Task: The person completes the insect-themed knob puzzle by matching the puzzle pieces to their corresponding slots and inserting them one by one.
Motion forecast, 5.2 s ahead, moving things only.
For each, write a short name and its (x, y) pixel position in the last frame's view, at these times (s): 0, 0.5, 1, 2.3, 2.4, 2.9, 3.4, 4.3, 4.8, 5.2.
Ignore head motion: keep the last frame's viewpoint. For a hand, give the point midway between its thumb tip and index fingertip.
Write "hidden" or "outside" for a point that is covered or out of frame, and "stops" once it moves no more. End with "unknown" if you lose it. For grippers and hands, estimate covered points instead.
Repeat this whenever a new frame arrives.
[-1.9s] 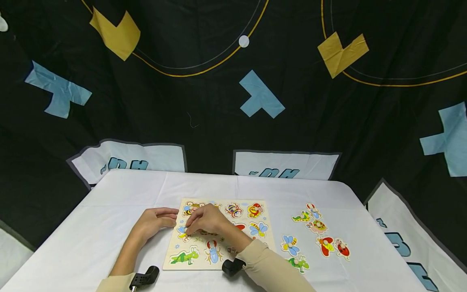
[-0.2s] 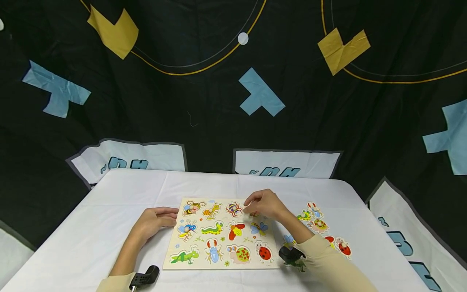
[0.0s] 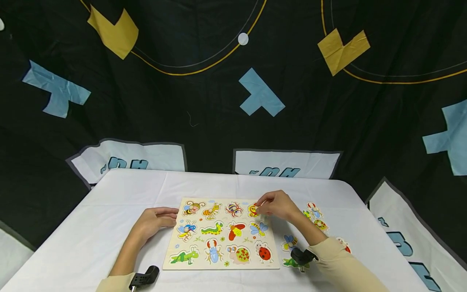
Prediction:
green caterpillar puzzle piece: (306, 214) (306, 214) (306, 214) (300, 218) (300, 218) (300, 218) (300, 218) (297, 217) (293, 215) (288, 214)
right hand: (251, 207) (271, 205) (284, 205) (295, 215) (295, 215) (295, 215) (295, 215) (293, 213) (288, 212) (283, 212)

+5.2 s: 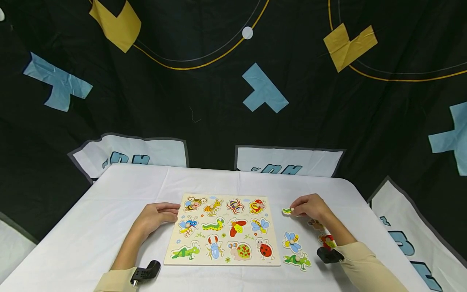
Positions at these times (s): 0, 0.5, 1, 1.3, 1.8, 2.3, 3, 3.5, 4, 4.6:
green caterpillar puzzle piece: (290, 212) (283, 211) (275, 211) (269, 211) (259, 212) (246, 214) (234, 218) (221, 222) (211, 225) (210, 226)
right hand: (285, 209) (279, 208) (270, 208) (265, 209) (255, 210) (242, 212) (230, 216) (218, 220) (209, 223) (206, 225)

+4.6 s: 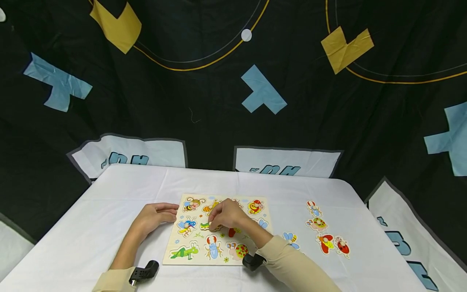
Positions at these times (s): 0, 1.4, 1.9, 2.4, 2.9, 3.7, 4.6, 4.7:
right hand: (205, 225) (205, 226) (205, 226) (209, 223) (217, 219) (231, 216) (257, 213) (259, 213)

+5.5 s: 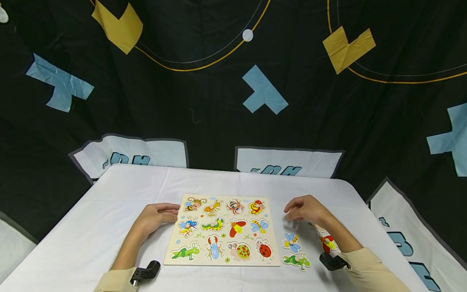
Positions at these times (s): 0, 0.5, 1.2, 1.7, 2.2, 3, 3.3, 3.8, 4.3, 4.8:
red-winged yellow firefly puzzle piece: (328, 243) (328, 243) (328, 243) (328, 243) (327, 245) (327, 245) (327, 245) (323, 243) (316, 239) (304, 234)
right hand: (279, 213) (292, 216) (308, 223) (315, 233) (318, 238) (319, 240) (319, 240) (314, 237) (308, 234) (297, 229)

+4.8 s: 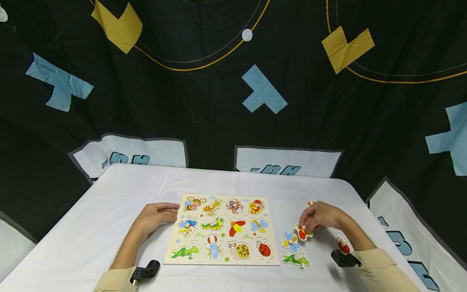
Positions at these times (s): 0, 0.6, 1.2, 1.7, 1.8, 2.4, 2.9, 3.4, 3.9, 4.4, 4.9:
red-winged yellow firefly puzzle piece: (304, 233) (288, 230) (271, 227) (258, 227) (255, 227) (240, 226) (235, 228) stops
right hand: (296, 228) (281, 224) (265, 222) (253, 221) (249, 222) (236, 221) (230, 223) stops

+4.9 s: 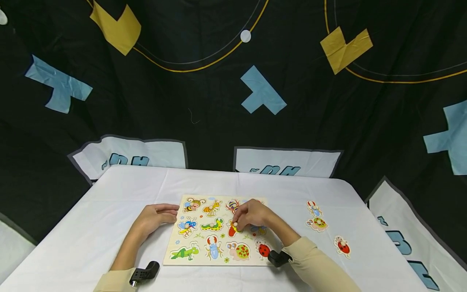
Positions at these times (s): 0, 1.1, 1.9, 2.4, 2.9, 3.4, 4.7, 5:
right hand: (230, 225) (248, 222) (262, 224) (271, 227) (278, 233) (281, 239) stops

